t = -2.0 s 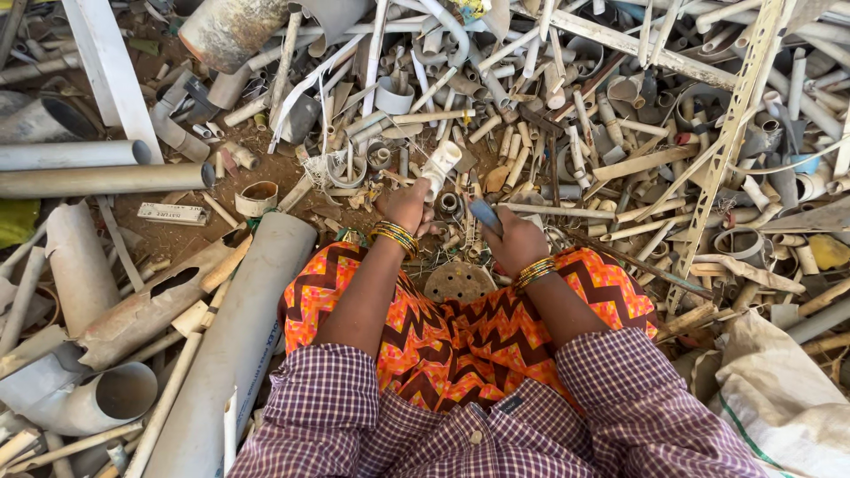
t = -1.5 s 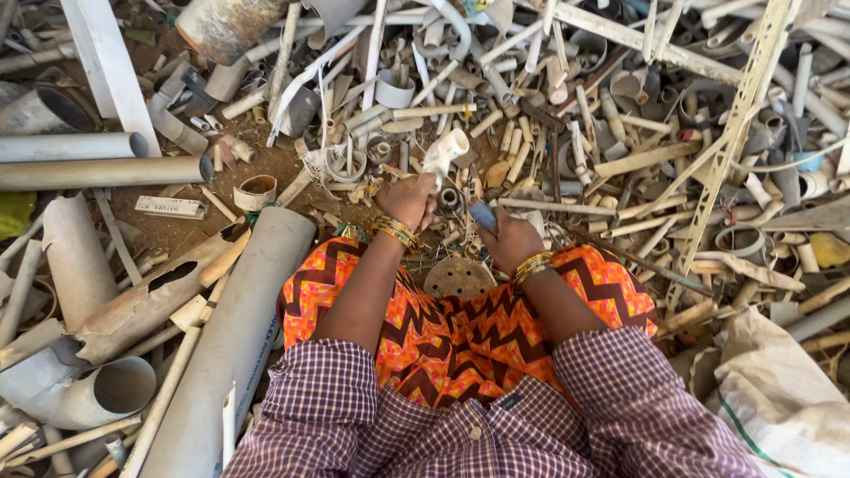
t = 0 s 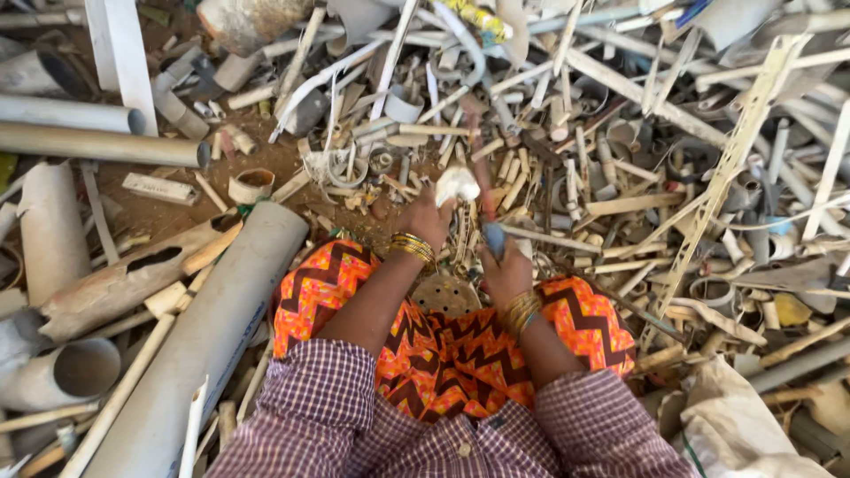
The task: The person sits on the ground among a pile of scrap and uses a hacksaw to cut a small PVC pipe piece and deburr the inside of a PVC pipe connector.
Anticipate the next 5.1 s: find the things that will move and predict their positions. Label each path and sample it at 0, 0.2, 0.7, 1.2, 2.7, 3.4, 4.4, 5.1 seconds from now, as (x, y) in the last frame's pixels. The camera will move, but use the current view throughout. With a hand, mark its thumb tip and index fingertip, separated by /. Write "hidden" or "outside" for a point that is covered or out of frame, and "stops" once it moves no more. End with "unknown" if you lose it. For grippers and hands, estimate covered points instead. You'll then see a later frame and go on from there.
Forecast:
red hacksaw blade with blue handle: (482, 179) (552, 217) (491, 223) (542, 167) (457, 189) (458, 188) (470, 196) (474, 182)
left hand: (454, 201)/(430, 196) (449, 199)/(426, 198) (448, 185)/(421, 177) (441, 192)/(415, 184) (443, 196)/(421, 194) (443, 199)/(421, 194) (445, 192)/(427, 179) (442, 194)/(429, 185)
right hand: (487, 248)/(501, 238) (485, 251)/(492, 246) (489, 250)/(508, 243) (499, 237)/(522, 225) (473, 248)/(490, 243) (470, 250)/(488, 239) (469, 257)/(490, 251) (474, 252)/(493, 255)

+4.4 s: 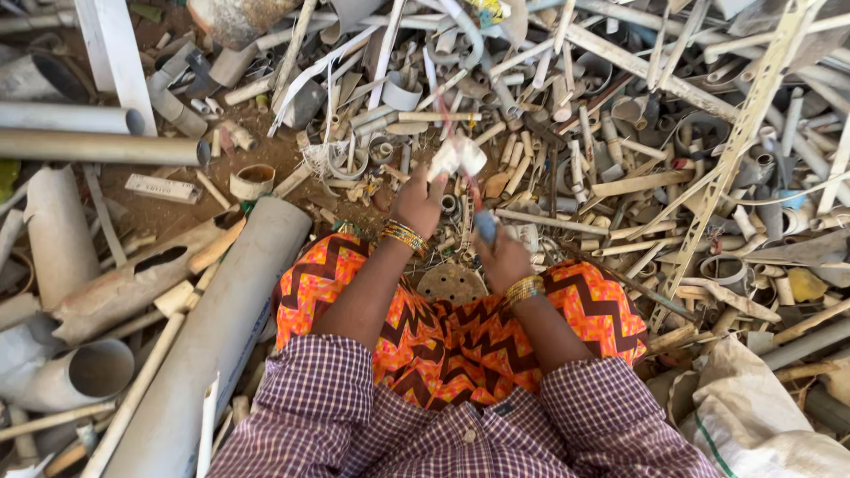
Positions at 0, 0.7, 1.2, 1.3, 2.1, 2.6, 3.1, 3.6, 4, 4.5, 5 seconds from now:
red hacksaw blade with blue handle: (469, 179) (472, 165) (488, 161) (474, 185) (472, 167) (460, 188) (490, 161) (468, 177) (525, 150) (470, 173) (456, 185)
left hand: (443, 176)/(424, 164) (440, 178)/(427, 170) (437, 171)/(423, 169) (438, 173)/(426, 175) (434, 175)/(414, 164) (440, 180)/(421, 168) (436, 178)/(418, 167) (440, 178)/(422, 166) (440, 180)/(423, 168) (441, 184)/(425, 178) (436, 177)/(432, 191)
right hand: (469, 242)/(491, 235) (475, 236)/(494, 239) (477, 231)/(496, 225) (473, 236)/(493, 230) (479, 235)/(494, 234) (475, 244)/(498, 230) (482, 234)/(494, 234) (476, 239)/(493, 234) (493, 227)/(499, 228) (474, 239)/(491, 238) (468, 245)/(488, 236)

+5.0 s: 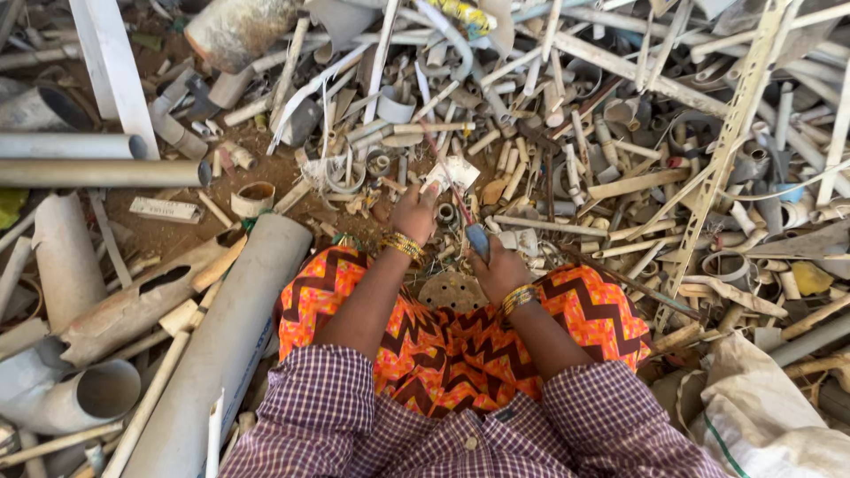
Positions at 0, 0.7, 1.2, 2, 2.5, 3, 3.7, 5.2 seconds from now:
white PVC elbow pipe piece: (452, 174) (441, 192) (441, 201) (466, 202) (463, 191) (465, 186) (457, 187) (457, 197)
red hacksaw blade with blue handle: (454, 194) (452, 195) (458, 200) (479, 244) (481, 231) (471, 210) (473, 214) (471, 222)
left hand: (435, 187)/(432, 201) (436, 204)/(426, 196) (441, 205)/(426, 196) (444, 215)/(438, 204) (459, 201)/(448, 217) (450, 195)/(456, 209) (448, 199)/(443, 220) (453, 211)/(435, 200)
right hand: (469, 252)/(489, 243) (460, 257)/(480, 252) (466, 271)/(485, 268) (483, 293)/(479, 271) (486, 270)/(507, 257) (478, 262)/(500, 259) (488, 261)/(505, 255) (472, 252)/(493, 236)

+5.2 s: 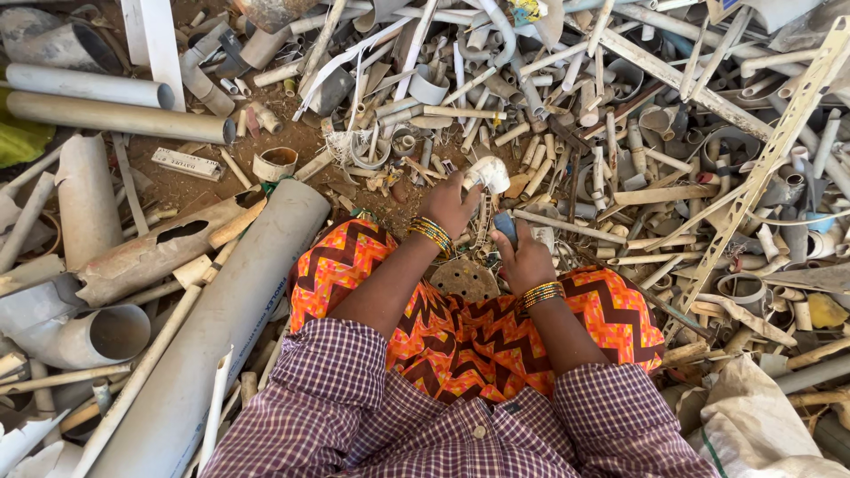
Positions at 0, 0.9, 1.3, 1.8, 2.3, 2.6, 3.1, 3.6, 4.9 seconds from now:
red hacksaw blade with blue handle: (497, 202) (504, 207) (503, 207) (499, 187) (545, 158) (510, 166) (505, 194) (528, 183) (539, 142)
left hand: (479, 188)/(462, 174) (471, 185)/(455, 168) (470, 187)/(455, 170) (472, 181)/(452, 164) (469, 182)/(452, 168) (463, 180)/(448, 175) (464, 183)/(446, 174) (460, 181)/(443, 176) (460, 174)/(441, 162)
right hand: (494, 231)/(516, 219) (498, 231)/(519, 219) (505, 230)/(524, 225) (500, 228)/(524, 224) (520, 224)/(530, 218) (509, 226)/(521, 222) (500, 224)/(526, 224) (515, 217)/(530, 221) (505, 224)/(515, 222)

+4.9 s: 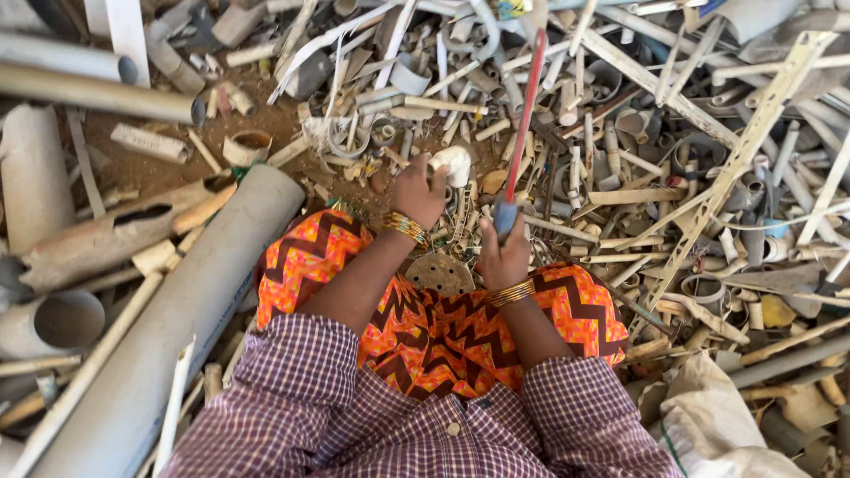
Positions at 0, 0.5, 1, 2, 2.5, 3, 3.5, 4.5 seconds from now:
white PVC elbow pipe piece: (450, 163) (455, 154) (449, 158) (449, 152) (492, 194) (459, 166) (436, 144) (444, 150)
red hacksaw blade with blue handle: (522, 137) (476, 189) (472, 186) (504, 185) (564, 131) (553, 133) (501, 144) (512, 146)
left hand: (442, 166)/(423, 153) (436, 168)/(420, 155) (437, 165)/(418, 151) (431, 161)/(413, 143) (464, 200)/(469, 198) (461, 190)/(434, 188) (442, 169)/(420, 177) (445, 176)/(422, 173)
right hand: (486, 218)/(496, 216) (473, 225)/(494, 219) (465, 228)/(484, 221) (485, 216)/(496, 219) (497, 207)/(506, 206) (517, 209)/(520, 211) (482, 223)/(497, 210) (493, 211)/(519, 207)

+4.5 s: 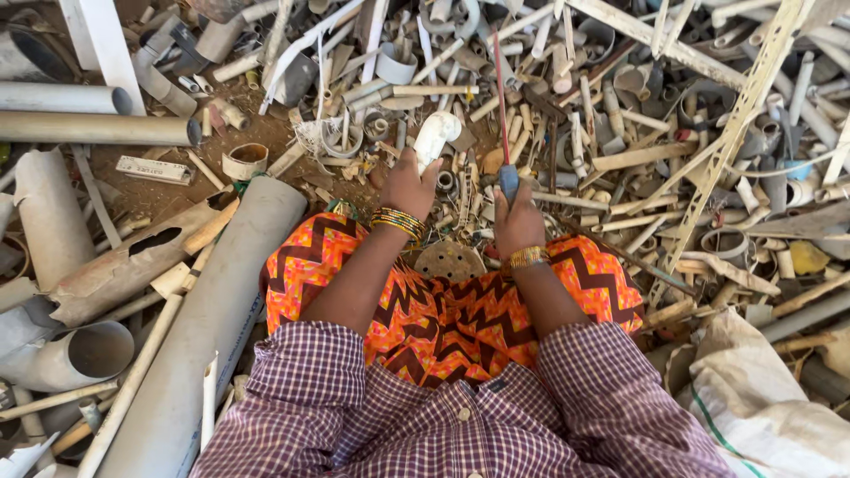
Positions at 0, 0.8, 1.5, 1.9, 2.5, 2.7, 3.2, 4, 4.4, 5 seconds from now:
white PVC elbow pipe piece: (434, 135) (441, 143) (440, 147) (437, 148) (434, 156) (440, 153) (442, 167) (440, 153) stops
red hacksaw blade with blue handle: (503, 122) (503, 164) (512, 158) (496, 172) (437, 147) (434, 143) (447, 164) (472, 181) (470, 189) (444, 143)
left hand: (438, 162)/(415, 161) (447, 168)/(424, 168) (445, 167)/(423, 176) (441, 167)/(421, 182) (440, 175)/(415, 170) (438, 175)/(414, 180) (436, 176)/(418, 191) (437, 169)/(419, 165) stops
right hand: (491, 192)/(518, 184) (504, 195)/(523, 188) (511, 188)/(530, 178) (501, 194)/(517, 177) (479, 216)/(492, 205) (493, 210)/(498, 203) (488, 208)/(493, 200) (476, 213)/(496, 202) (472, 220)/(493, 207) (479, 214)/(495, 193)

